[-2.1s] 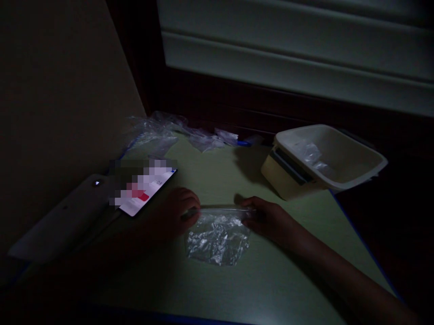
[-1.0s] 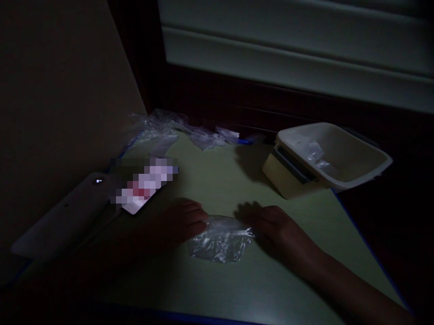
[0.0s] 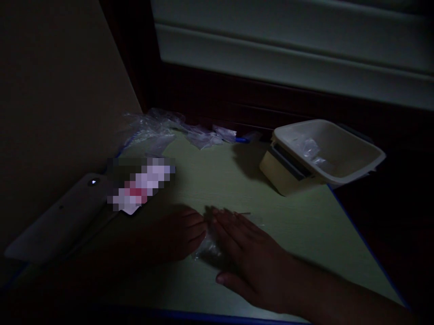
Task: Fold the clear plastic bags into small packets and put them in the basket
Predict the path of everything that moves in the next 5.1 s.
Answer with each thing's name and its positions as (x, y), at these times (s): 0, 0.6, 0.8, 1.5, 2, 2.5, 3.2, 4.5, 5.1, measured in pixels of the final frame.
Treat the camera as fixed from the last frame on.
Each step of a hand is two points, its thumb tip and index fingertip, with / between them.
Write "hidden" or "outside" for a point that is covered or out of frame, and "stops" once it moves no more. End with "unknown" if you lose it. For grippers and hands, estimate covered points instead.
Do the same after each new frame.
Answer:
clear plastic bag: (212, 240) (221, 237) (221, 238) (223, 238) (225, 241) (229, 229) (221, 235) (220, 232) (221, 231)
left hand: (205, 234)/(204, 236) (188, 270)/(202, 236) (187, 267)/(202, 238) (206, 228)/(207, 224) (203, 239)/(211, 235) (203, 230)/(211, 232) (203, 259)/(211, 241) (208, 240)/(214, 241) (213, 252)/(214, 247)
right hand: (217, 277)/(210, 226) (249, 262)/(241, 221) (253, 241)/(242, 218) (246, 237)/(241, 223) (253, 235)/(250, 240) (263, 229)/(242, 217) (227, 291)/(217, 237) (235, 248)/(222, 241) (233, 253)/(225, 253)

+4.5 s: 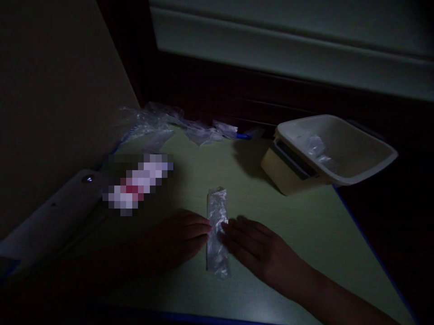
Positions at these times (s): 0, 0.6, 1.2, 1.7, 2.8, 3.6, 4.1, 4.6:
clear plastic bag: (218, 232) (219, 231) (218, 218) (218, 220) (218, 215) (220, 225) (216, 226) (218, 222)
left hand: (205, 240)/(211, 241) (210, 253)/(211, 246) (214, 246)/(211, 249) (212, 234)/(208, 238) (214, 245)/(214, 236) (208, 231)/(215, 230) (207, 228)/(214, 223) (208, 236)/(209, 238)
right hand: (233, 249)/(220, 241) (230, 254)/(223, 254) (226, 248)/(220, 248) (226, 239)/(226, 239) (230, 244)/(221, 238) (227, 241)/(224, 237) (224, 248)/(214, 242) (221, 253)/(216, 234)

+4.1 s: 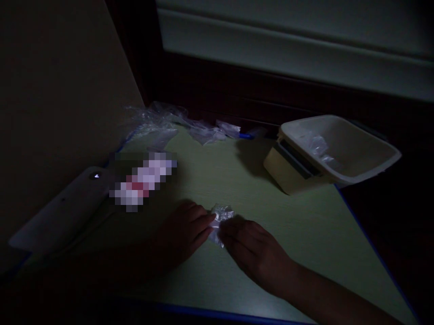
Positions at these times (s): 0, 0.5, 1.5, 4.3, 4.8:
clear plastic bag: (220, 223) (221, 220) (217, 231) (307, 161) (299, 169)
left hand: (211, 225)/(217, 220) (212, 232)/(212, 235) (213, 227)/(216, 226) unknown
right hand: (227, 244)/(218, 239) (224, 249)/(219, 231) (229, 237)/(223, 233) (310, 160)/(314, 156) (307, 176)/(301, 176)

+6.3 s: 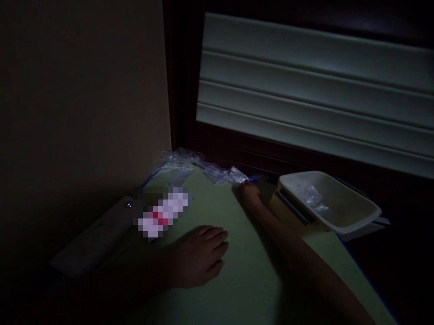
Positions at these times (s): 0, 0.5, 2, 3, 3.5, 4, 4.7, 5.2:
clear plastic glove: (233, 190) (228, 230) (243, 273) (240, 282) (230, 246) (245, 243) (237, 245) (241, 246)
left hand: (225, 265)/(230, 249) (228, 256)/(230, 233) (211, 228)/(220, 230) (220, 238)/(222, 246) unknown

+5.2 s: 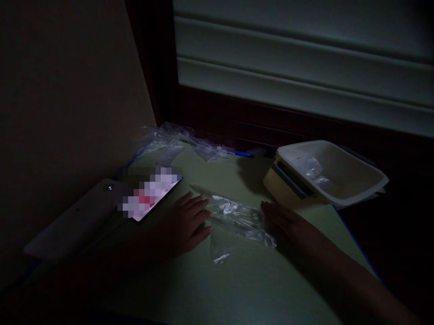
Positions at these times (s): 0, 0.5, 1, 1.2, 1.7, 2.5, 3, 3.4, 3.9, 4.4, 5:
clear plastic glove: (232, 222) (224, 231) (225, 234) (224, 234) (230, 230) (228, 232) (236, 228) (241, 227) (240, 226) (234, 229) (236, 229)
left hand: (210, 227)/(211, 219) (210, 225)/(212, 223) (214, 232)/(219, 212) (213, 232)/(218, 210) (213, 231)/(217, 210) (195, 245)/(216, 219) (201, 249)/(216, 219) (205, 254)/(219, 247) (215, 242)/(211, 246) (217, 251)/(213, 249) (218, 253)/(216, 247)
right hand: (271, 226)/(257, 212) (246, 234)/(225, 220) (243, 245)/(221, 231) (236, 239)/(225, 219) (275, 237)/(260, 217) (256, 245)/(241, 221) (205, 317)/(204, 267) (216, 280)/(206, 279) (220, 276)/(218, 251) (232, 237)/(226, 223) (242, 241)/(238, 242)

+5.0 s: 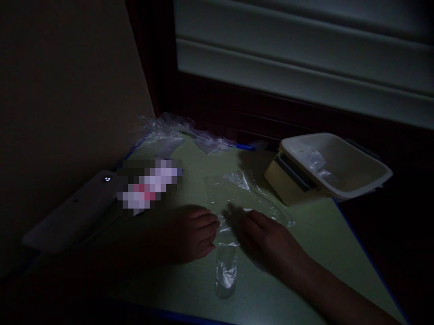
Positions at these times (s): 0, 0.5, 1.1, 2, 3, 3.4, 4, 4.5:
clear plastic glove: (236, 221) (242, 221) (240, 212) (241, 214) (243, 223) (242, 225) stops
left hand: (219, 244)/(216, 239) (217, 259)/(215, 252) (216, 258)/(215, 253) (219, 256)/(215, 247) (224, 261)/(224, 249) (226, 265)/(224, 248) (227, 261)/(219, 260) (227, 259)/(223, 257)
right hand: (242, 232)/(238, 234) (231, 278)/(230, 281) (241, 230)/(239, 237) (244, 231)/(232, 221) (240, 260)/(236, 266) (237, 257)/(232, 264) (231, 283)/(226, 259) (246, 250)/(235, 249)

